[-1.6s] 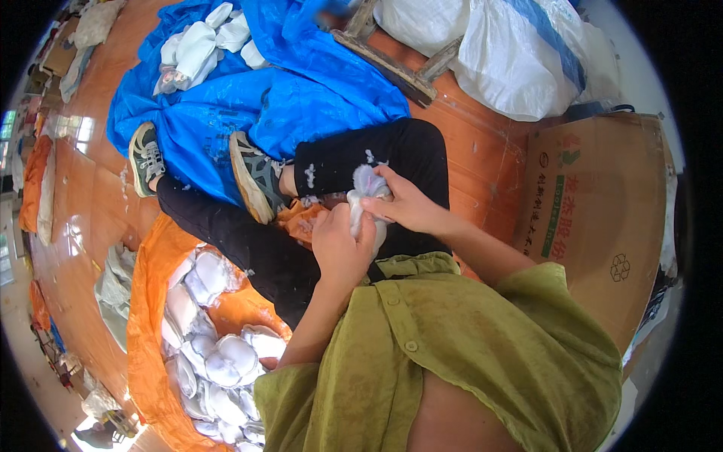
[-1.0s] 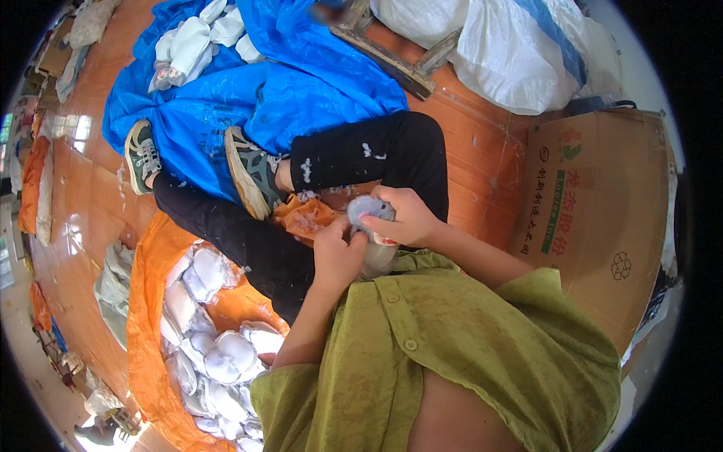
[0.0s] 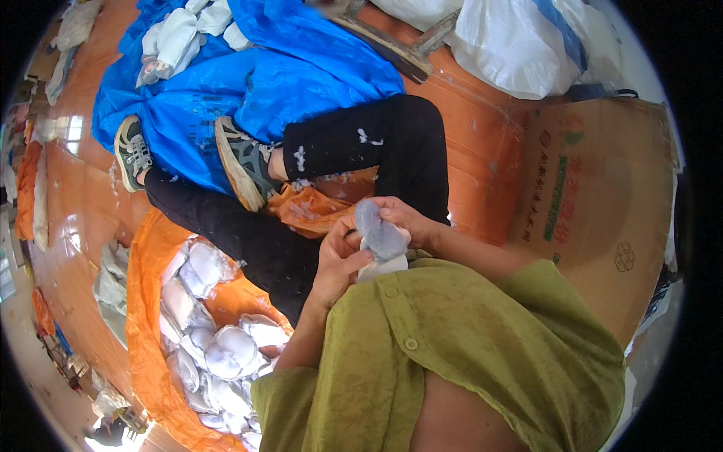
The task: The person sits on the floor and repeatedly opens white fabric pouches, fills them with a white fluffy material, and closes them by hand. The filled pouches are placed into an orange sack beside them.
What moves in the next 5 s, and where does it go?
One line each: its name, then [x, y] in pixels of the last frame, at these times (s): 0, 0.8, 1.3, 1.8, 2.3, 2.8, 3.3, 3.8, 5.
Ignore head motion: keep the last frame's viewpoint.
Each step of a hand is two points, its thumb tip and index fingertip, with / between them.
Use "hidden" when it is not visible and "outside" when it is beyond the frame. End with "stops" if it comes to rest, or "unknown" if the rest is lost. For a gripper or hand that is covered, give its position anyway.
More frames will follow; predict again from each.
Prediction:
grey and white plush doll: [381, 241] [360, 204] [355, 201] [363, 182] [361, 198] [353, 192] [354, 182] [356, 198] [379, 213]
left hand: [375, 250]/[367, 219] [353, 224]/[351, 219] [353, 209]/[347, 199] [370, 216]/[361, 198] [355, 228]/[363, 217] [341, 213]/[346, 205] [344, 202]/[327, 192] [347, 219]/[331, 198] [361, 226]/[346, 202]
right hand: [376, 207]/[356, 216] [345, 202]/[357, 185] [342, 199]/[353, 179] [364, 143]/[365, 150] [364, 174]/[350, 180] [370, 177]/[348, 178] [388, 164]/[365, 167] [358, 173]/[341, 180] [371, 176]/[360, 186]

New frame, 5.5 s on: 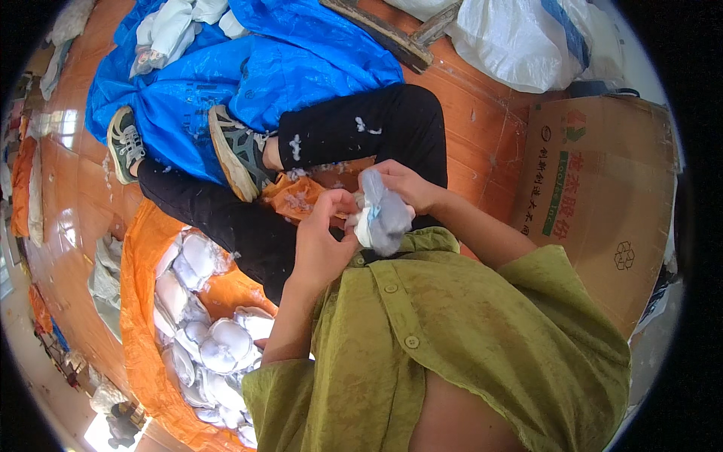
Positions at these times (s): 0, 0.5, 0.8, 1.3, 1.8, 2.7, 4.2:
grey and white plush doll: [380, 216] [380, 209] [366, 206] [361, 195] [364, 186] [362, 198] [352, 175]
left hand: [357, 228]/[352, 201] [365, 220]/[355, 197] [340, 212]/[344, 189] [353, 205]/[336, 183] [360, 204]/[349, 185] [347, 204]/[348, 204] [332, 193]/[325, 170]
right hand: [368, 178]/[363, 191] [378, 153]/[375, 173] [377, 156]/[361, 155] [366, 170]/[372, 152] [363, 163]/[361, 172] [363, 180]/[350, 189] [351, 186]/[365, 188]

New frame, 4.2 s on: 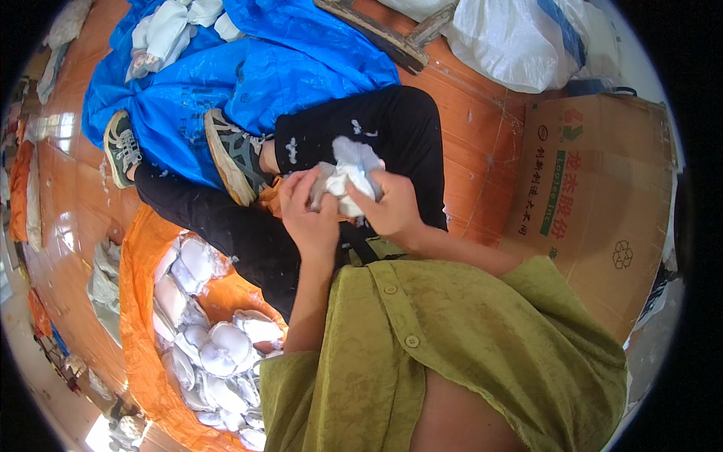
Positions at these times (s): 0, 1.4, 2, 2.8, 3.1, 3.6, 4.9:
grey and white plush doll: [349, 177] [352, 164] [360, 165] [368, 187] [367, 179] [368, 189] [359, 158]
left hand: [329, 196]/[322, 173] [354, 191]/[345, 185] [336, 187]/[329, 166] [366, 205]/[356, 179] [357, 196]/[349, 175] [365, 203]/[360, 185] [341, 187]/[314, 186]
right hand: [348, 189]/[362, 191] [359, 178]/[373, 175] [362, 149]/[367, 154] [362, 152]/[363, 164] [371, 147]/[370, 161] [364, 151]/[360, 168] [382, 133]/[373, 149]

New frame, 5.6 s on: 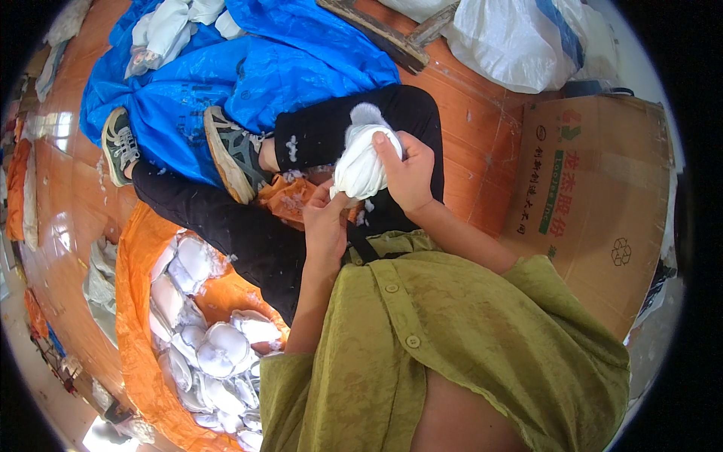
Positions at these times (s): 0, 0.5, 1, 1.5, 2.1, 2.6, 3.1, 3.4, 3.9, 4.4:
grey and white plush doll: [364, 158] [361, 172] [338, 161] [348, 173] [360, 188] [367, 201] [371, 201] [373, 201] [364, 198] [375, 203]
left hand: [345, 193]/[340, 177] [359, 204]/[361, 178] [313, 187]/[315, 176] [324, 170]/[312, 157] [345, 206]/[331, 177] [351, 220]/[338, 197] [360, 222]/[342, 206] [355, 209]/[341, 200] [334, 181]/[329, 180] [359, 213]/[348, 201]
right hand: [376, 138]/[378, 153] [364, 140]/[361, 156] [354, 178]/[353, 135] [360, 184]/[361, 158] [365, 180]/[369, 170] [364, 186]/[366, 182] [366, 170]/[363, 177] [370, 168]/[364, 179] [364, 165]/[354, 180] [383, 164]/[367, 179]

